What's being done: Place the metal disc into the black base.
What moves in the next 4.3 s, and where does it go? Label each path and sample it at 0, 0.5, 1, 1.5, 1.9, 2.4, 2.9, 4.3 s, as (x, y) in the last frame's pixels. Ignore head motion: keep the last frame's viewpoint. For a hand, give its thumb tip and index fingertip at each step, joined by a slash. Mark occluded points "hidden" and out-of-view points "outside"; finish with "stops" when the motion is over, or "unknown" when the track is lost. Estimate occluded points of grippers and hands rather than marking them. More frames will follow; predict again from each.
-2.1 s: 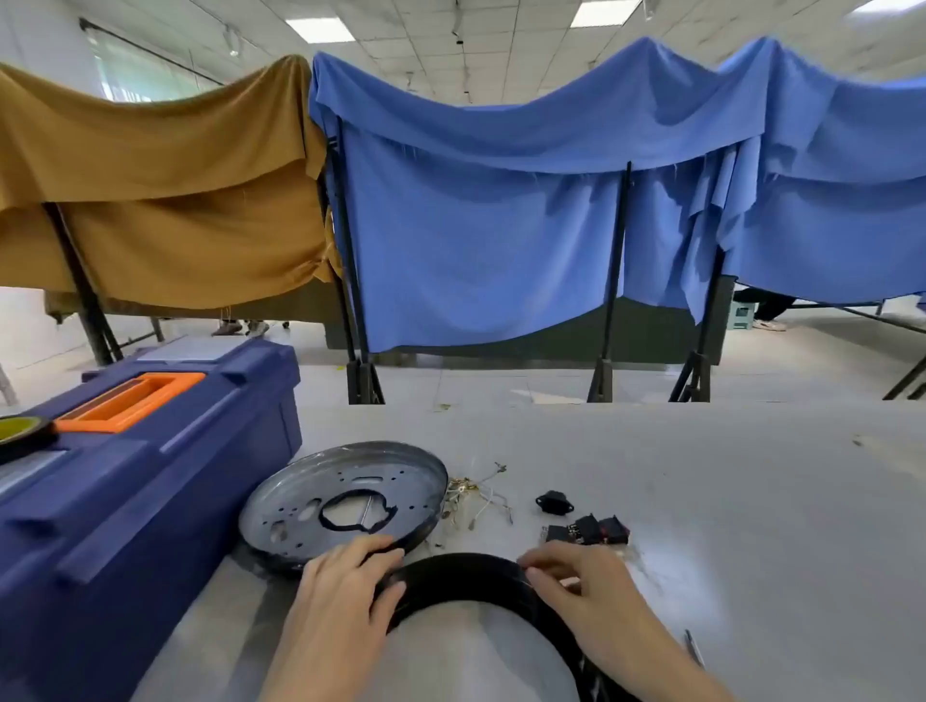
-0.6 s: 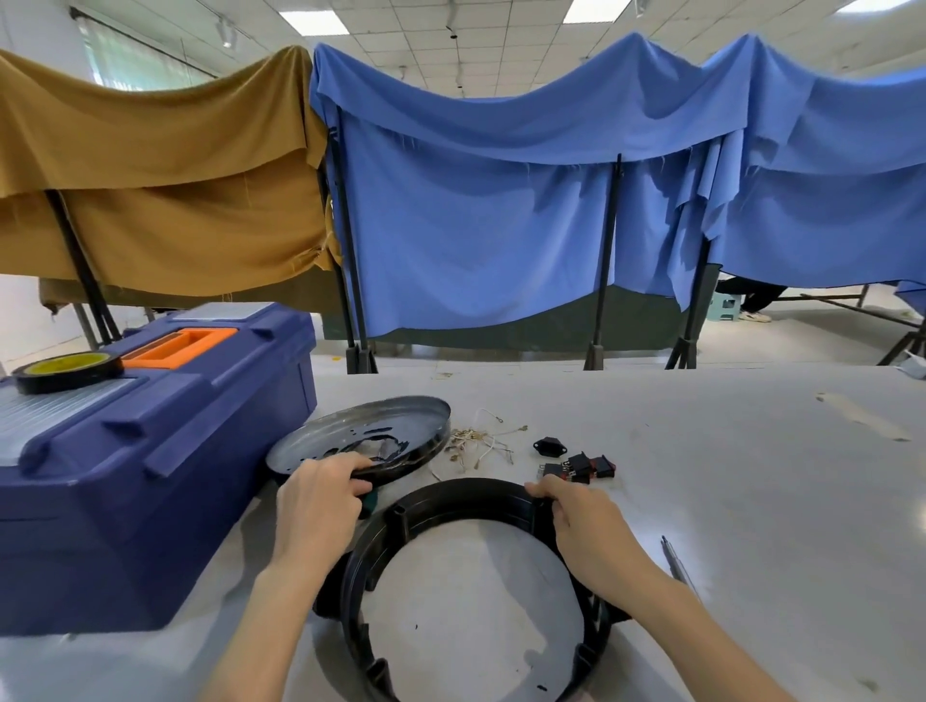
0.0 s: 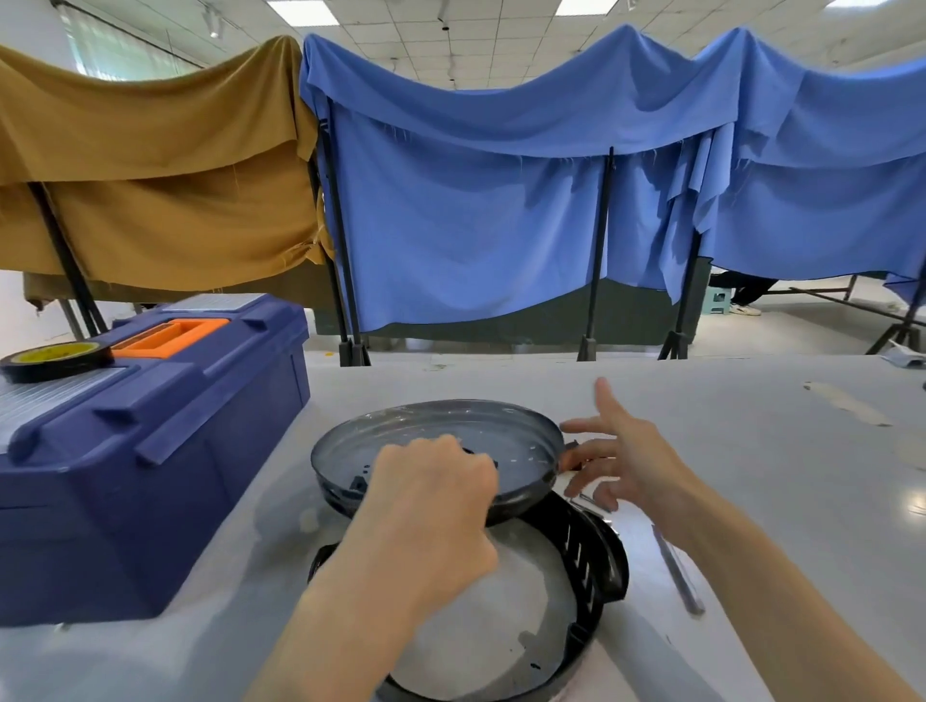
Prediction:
perforated metal disc: (437, 453) (468, 513) (476, 556) (476, 572) (485, 574) (485, 570) (483, 570) (475, 557)
left hand: (470, 496)/(473, 489) (565, 580)/(552, 569) (625, 619)/(595, 596) (654, 614)/(609, 604) (534, 487)/(512, 484) (387, 490)/(375, 514) (377, 494)/(378, 496) (401, 509)/(394, 505)
right hand: (582, 390)/(557, 443) (603, 482)/(576, 495) (592, 484)/(566, 485) (577, 478)/(548, 485) (563, 477)/(566, 493) (577, 477)/(561, 487) (564, 473)/(575, 495) (619, 503)/(615, 513)

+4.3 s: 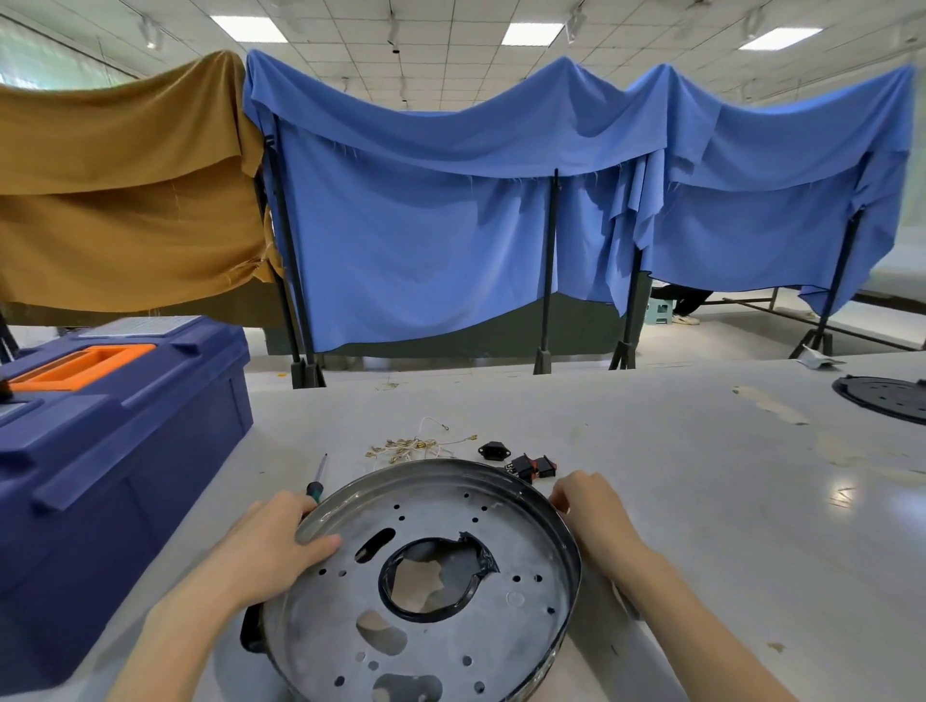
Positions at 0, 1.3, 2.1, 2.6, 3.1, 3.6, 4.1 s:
perforated metal disc: (425, 582) (403, 614) (393, 596) stops
silver screw: hidden (464, 489) (522, 614) (522, 614) (523, 613) (521, 611) (541, 608)
left hand: (345, 538)/(338, 534) (478, 498)/(474, 491) (512, 586)/(522, 595) (505, 566)/(525, 575) (507, 563)/(528, 570) (496, 567)/(531, 569) (485, 605)/(531, 590)
right hand: (567, 515)/(564, 524) (463, 498)/(465, 499) (511, 505)/(455, 466) (509, 501)/(466, 464) stops

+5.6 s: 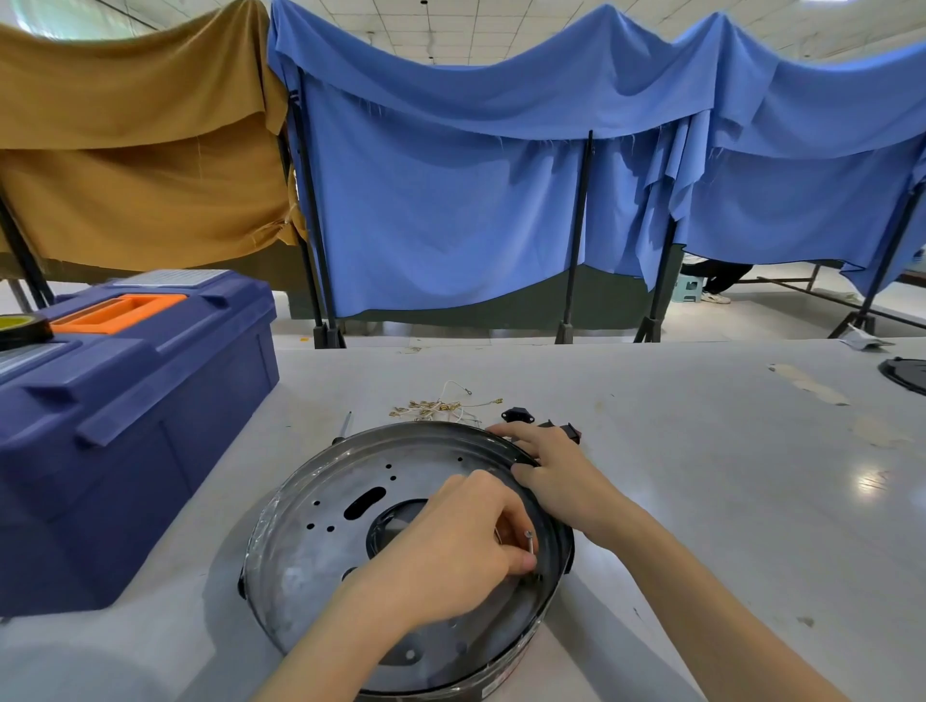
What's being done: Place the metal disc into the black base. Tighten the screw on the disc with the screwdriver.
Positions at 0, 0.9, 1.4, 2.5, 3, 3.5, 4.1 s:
perforated metal disc: (405, 550) (403, 550) (403, 549) (402, 552) (403, 547) (404, 547) (398, 532)
silver screw: (530, 543) (538, 567) hidden hidden hidden hidden hidden
slim silver screwdriver: hidden hidden hidden hidden hidden (648, 546) (629, 501)
left hand: (536, 552)/(535, 555) (528, 570)/(542, 571) (545, 587)/(555, 572) (523, 583)/(551, 542) (544, 563)/(542, 569) (545, 630)/(522, 582) (522, 590)/(518, 558)
right hand: (526, 468)/(486, 430) (526, 465)/(485, 429) (526, 466)/(484, 429) (524, 466)/(483, 429) (512, 415)/(489, 443) (612, 518)/(645, 490) (614, 465)/(617, 475)

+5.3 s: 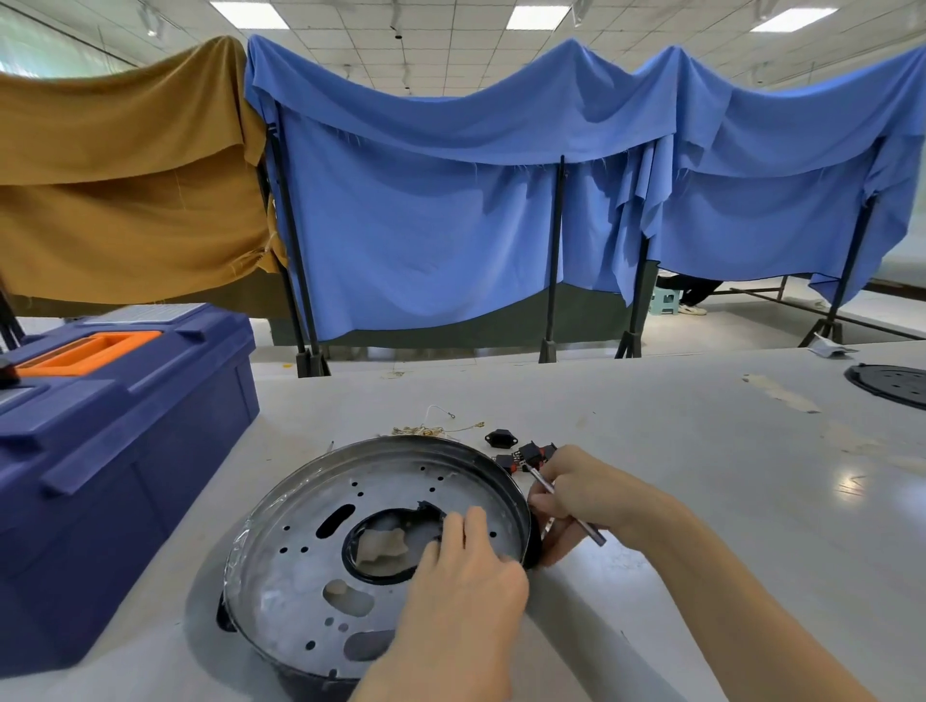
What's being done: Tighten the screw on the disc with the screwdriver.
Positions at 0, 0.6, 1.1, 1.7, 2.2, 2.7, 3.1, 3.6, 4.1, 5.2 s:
perforated metal disc: (379, 553) (375, 544) (370, 533) (353, 511) (341, 512) (314, 488) (417, 371) (412, 361) (425, 376) (390, 379)
black plastic ring base: (383, 591) (378, 584) (376, 580) (370, 562) (377, 563) (386, 521) (366, 495) stops
slim silver screwdriver: (567, 507) (558, 500) (557, 497) (551, 485) (551, 471) (553, 455) (545, 455) (504, 456) (526, 458) (529, 446)
left hand: (499, 616)/(494, 574) (487, 670)/(494, 567) (469, 582)/(504, 514) (489, 588)/(460, 510) (470, 546)/(500, 412) (469, 531)/(484, 389) (427, 499)/(436, 360) (435, 481)/(432, 350) (485, 491)/(455, 355) (426, 499)/(422, 383)
right hand: (551, 504)/(540, 517) (528, 493)/(521, 501) (524, 486)/(519, 494) (517, 478)/(501, 482) (507, 457)/(494, 466) (512, 436)/(497, 440) (505, 450)/(494, 456) (459, 461)/(453, 451) (483, 453)/(472, 445) (487, 436)/(480, 436)

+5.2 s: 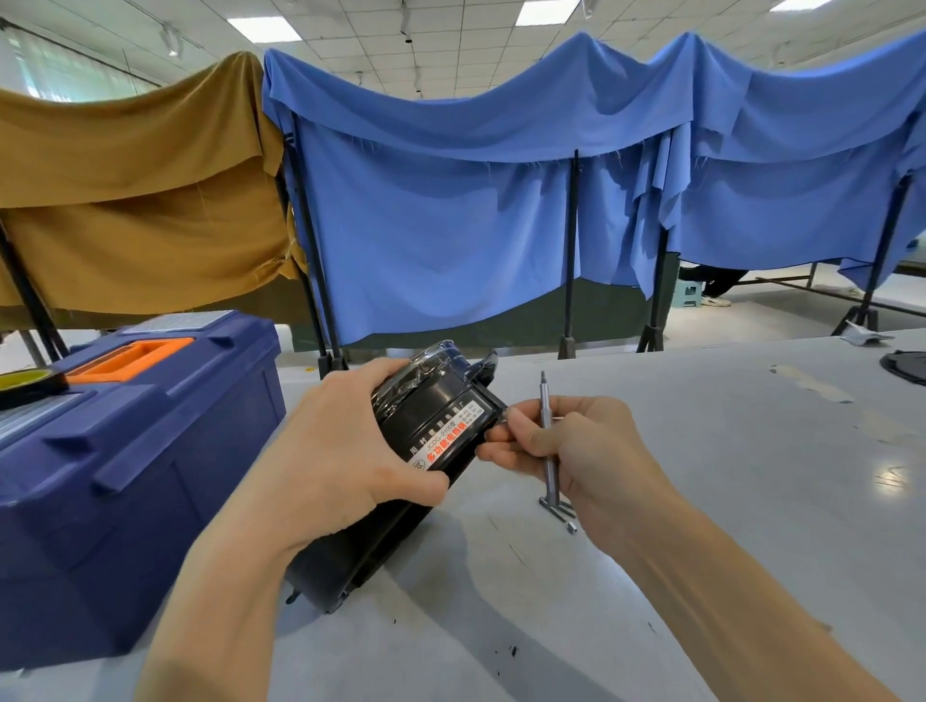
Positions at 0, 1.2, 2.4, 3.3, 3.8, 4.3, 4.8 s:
perforated metal disc: (411, 376) (406, 373) (364, 469) (398, 555) (398, 560) (397, 563) (401, 568)
black plastic ring base: (396, 485) (392, 484) (411, 510) (408, 599) (406, 602) stops
slim silver screwdriver: (548, 439) (522, 409) hidden (595, 621) stops
left hand: (449, 491)/(442, 379) (457, 484)/(438, 371) (508, 554)/(498, 431) (559, 675)/(525, 569) (555, 661)/(519, 595) (559, 661)/(522, 585) (550, 667)/(516, 595)
right hand: (507, 430)/(500, 431) (464, 439)/(486, 437) (517, 487)/(545, 362) (519, 620)/(530, 533) (520, 624)/(531, 537) (529, 629)/(534, 533) (568, 575)/(536, 559)

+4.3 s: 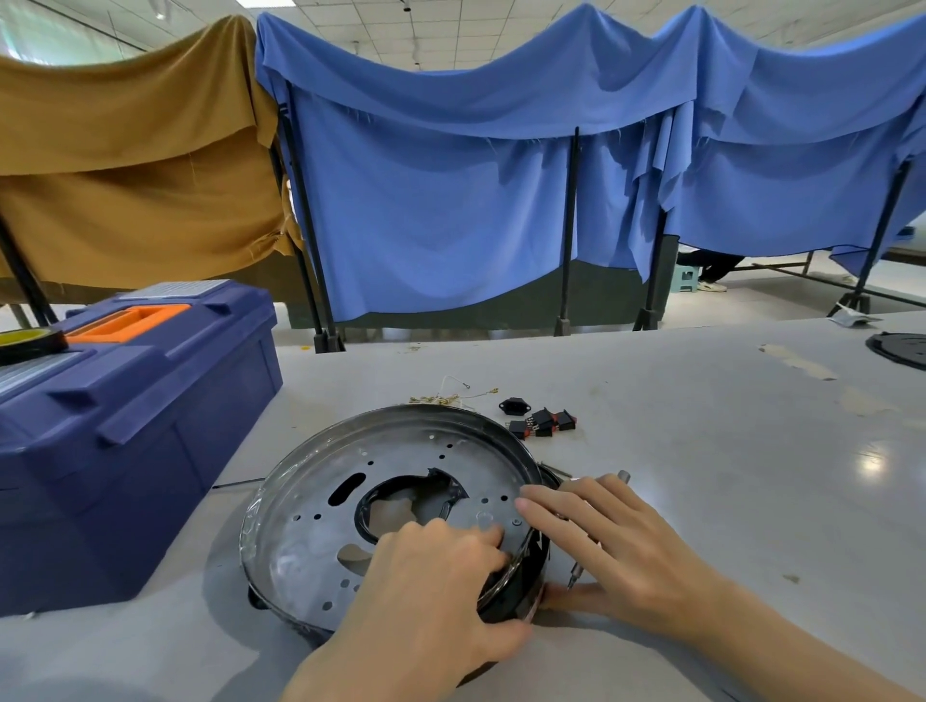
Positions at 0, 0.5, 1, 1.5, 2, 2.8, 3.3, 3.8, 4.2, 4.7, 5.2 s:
perforated metal disc: (392, 515) (396, 521) (393, 521) (401, 518) (398, 521) (400, 508) (400, 507) (405, 506) (401, 505) (403, 510) (407, 531)
silver screw: (517, 522) (517, 522) (517, 522) (517, 522) (523, 533) (533, 551) (533, 554) (539, 553) (535, 556) (536, 561) hidden
left hand: (543, 602)/(511, 538) (535, 608)/(505, 547) (561, 645)/(509, 547) (537, 614)/(530, 558) (541, 552)/(544, 520) (535, 534)/(538, 535) (534, 534)/(537, 544) (540, 540)/(539, 555) (535, 536)/(535, 550) (538, 546)/(544, 549) (557, 634)/(553, 611)
right hand: (516, 577)/(523, 489) (554, 530)/(525, 514) (570, 500)/(563, 471) (573, 522)/(553, 514) (579, 534)/(551, 516) (578, 529)/(554, 517) (579, 530)/(552, 517) (575, 527)/(553, 517) (574, 528)/(551, 518) (574, 526)/(554, 518) (583, 528)/(560, 520)

